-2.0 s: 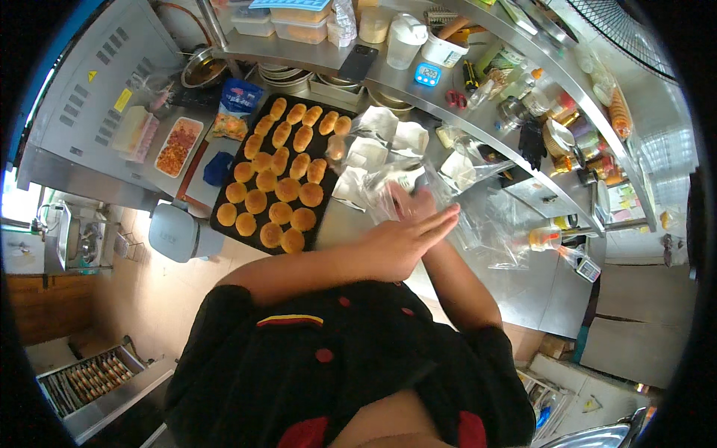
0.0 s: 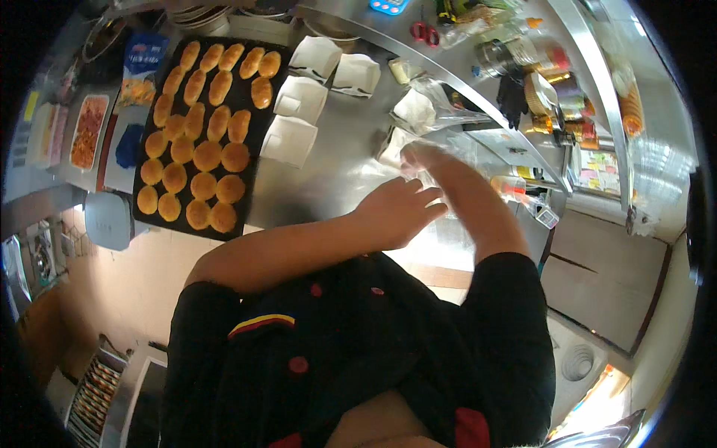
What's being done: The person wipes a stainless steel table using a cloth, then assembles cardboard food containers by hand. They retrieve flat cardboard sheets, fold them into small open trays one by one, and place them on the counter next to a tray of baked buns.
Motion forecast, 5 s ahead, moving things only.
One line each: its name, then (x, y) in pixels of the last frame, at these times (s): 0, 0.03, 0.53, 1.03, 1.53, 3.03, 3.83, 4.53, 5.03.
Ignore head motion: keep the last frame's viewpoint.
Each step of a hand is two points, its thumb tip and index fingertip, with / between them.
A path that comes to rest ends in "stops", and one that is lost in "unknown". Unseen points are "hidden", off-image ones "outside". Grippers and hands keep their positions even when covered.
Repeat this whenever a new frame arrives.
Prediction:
white cardboard tray with black pattern: (398, 148) (399, 140) (438, 170) stops
clear plastic bag: (428, 168) (425, 164) (468, 175) stops
clear plastic bag: hidden hidden hidden (460, 189) (471, 223) (327, 170) (318, 188) (364, 147) (357, 155)
left hand: (417, 224)/(432, 213) (421, 226)/(437, 213) (318, 219)/(319, 211) (318, 216)/(318, 207) (339, 221)/(344, 202) (310, 166)/(319, 172) (341, 193)/(328, 183) (358, 204)/(395, 173) (379, 265)/(433, 236)
right hand: (409, 157)/(407, 154) (416, 151)/(413, 148) (426, 188)/(439, 186) (466, 196)/(469, 191) (485, 224)/(482, 221) (361, 204)/(357, 202) (345, 191)/(349, 182) (384, 158)/(369, 144) (312, 145)/(350, 104)

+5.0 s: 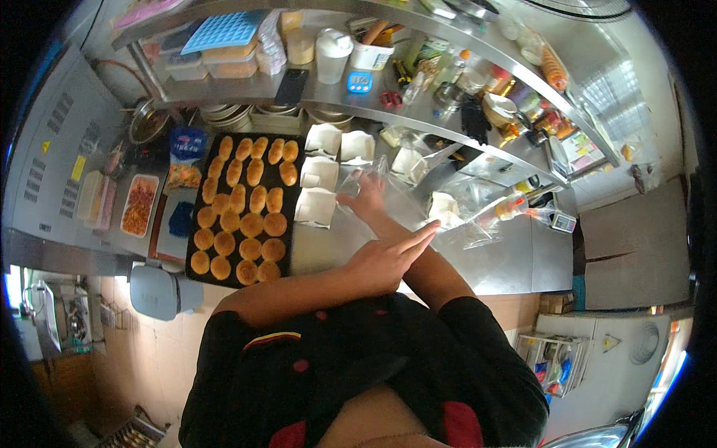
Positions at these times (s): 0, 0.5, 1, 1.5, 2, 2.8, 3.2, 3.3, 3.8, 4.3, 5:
white cardboard tray with black pattern: (315, 207) (315, 207) (358, 181) (355, 197) (317, 194) (370, 243) (385, 224) (404, 194) (408, 188) stops
clear plastic bag: (367, 196) (322, 245) (314, 237) (340, 198) (346, 212) (386, 236) (409, 227) (424, 208) (427, 183) stops
clear plastic bag: hidden hidden hidden hidden hidden hidden hidden hidden (479, 264) (425, 257) (382, 249)
left hand: (397, 265)/(430, 229) (290, 247)/(305, 217) (277, 233)/(286, 204) (381, 244)/(410, 205) (402, 255)/(433, 212) (382, 268)/(381, 266) (403, 249)/(408, 242) (405, 241)/(410, 231) (344, 251)/(342, 250) (349, 255)/(347, 250) (306, 279)/(301, 267)
right hand: (336, 202)/(358, 167) (378, 167)/(369, 163) (361, 205)/(358, 198) (347, 222)/(349, 210) (324, 215)/(325, 191) (386, 259)/(385, 253) (414, 221)/(410, 220) (431, 202)/(426, 203) (480, 264)/(486, 259) (417, 261)/(421, 261) (377, 254)/(373, 251)

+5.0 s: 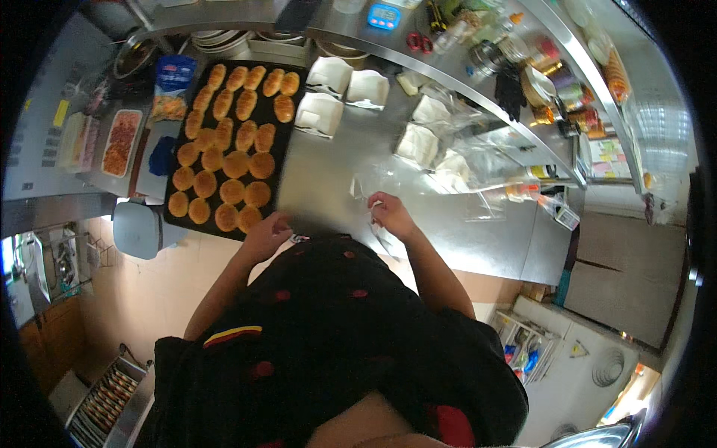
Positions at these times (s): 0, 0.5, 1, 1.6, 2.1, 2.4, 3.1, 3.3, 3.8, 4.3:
white cardboard tray with black pattern: (367, 90) (367, 90) (367, 90) (367, 90) (367, 90) (367, 90) (365, 88) (373, 103) (352, 175) (393, 169)
clear plastic bag: (379, 207) (352, 160) (334, 181) (339, 154) (349, 147) (353, 155) (313, 173) (304, 181) (304, 187) (285, 159)
left hand: (289, 232)/(286, 216) (277, 178)/(291, 184) (335, 179)/(330, 178) (341, 178)/(350, 137) (371, 202)/(396, 165) (368, 229)/(408, 188) (300, 190)/(314, 151) (293, 194)/(307, 157) (302, 186)/(307, 144) (311, 177)/(323, 127)
right hand: (371, 213)/(369, 207) (430, 189)/(419, 170) (357, 158)/(364, 149) (357, 136)/(344, 131) (351, 117)/(342, 117) (324, 143)/(352, 120) (379, 96)/(374, 92) (376, 119)/(374, 113) (354, 223)/(350, 192) (379, 231)/(387, 195)

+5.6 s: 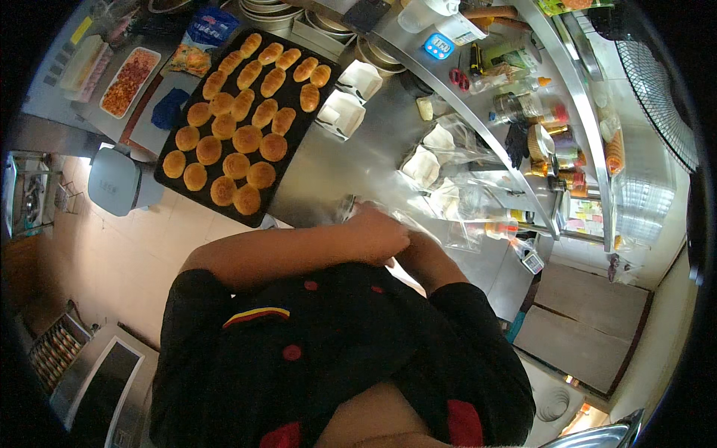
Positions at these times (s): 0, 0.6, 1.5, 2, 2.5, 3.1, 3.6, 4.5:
white cardboard tray with black pattern: (356, 211) (377, 220) (423, 216) stops
clear plastic bag: (385, 222) (400, 232) (457, 224) stops
clear plastic bag: hidden hidden hidden (461, 247) (442, 184) (391, 163) (381, 174) (343, 173)
left hand: (388, 252)/(386, 246) (395, 244)/(392, 243) (384, 212)/(383, 209) (362, 208)/(363, 204) (404, 202)/(411, 126) (296, 154)/(298, 111) (299, 178)/(317, 160) (362, 183)/(349, 180)
right hand: (356, 223)/(360, 210) (371, 228)/(373, 222) (507, 252)/(506, 247) (472, 248)/(477, 249) (492, 212)/(491, 208) (449, 200)/(459, 209) (445, 198)/(459, 207) (387, 180)/(395, 176)

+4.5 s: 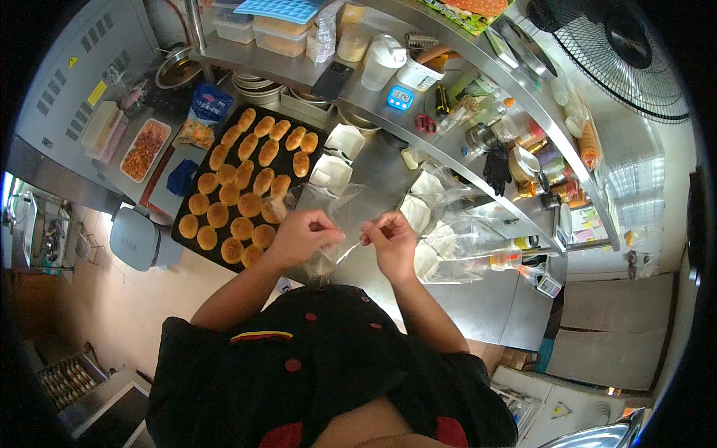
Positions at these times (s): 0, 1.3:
left hand: (340, 233)/(330, 232) (345, 260)/(371, 229)
right hand: (364, 228)/(371, 224) (326, 231)/(332, 213)

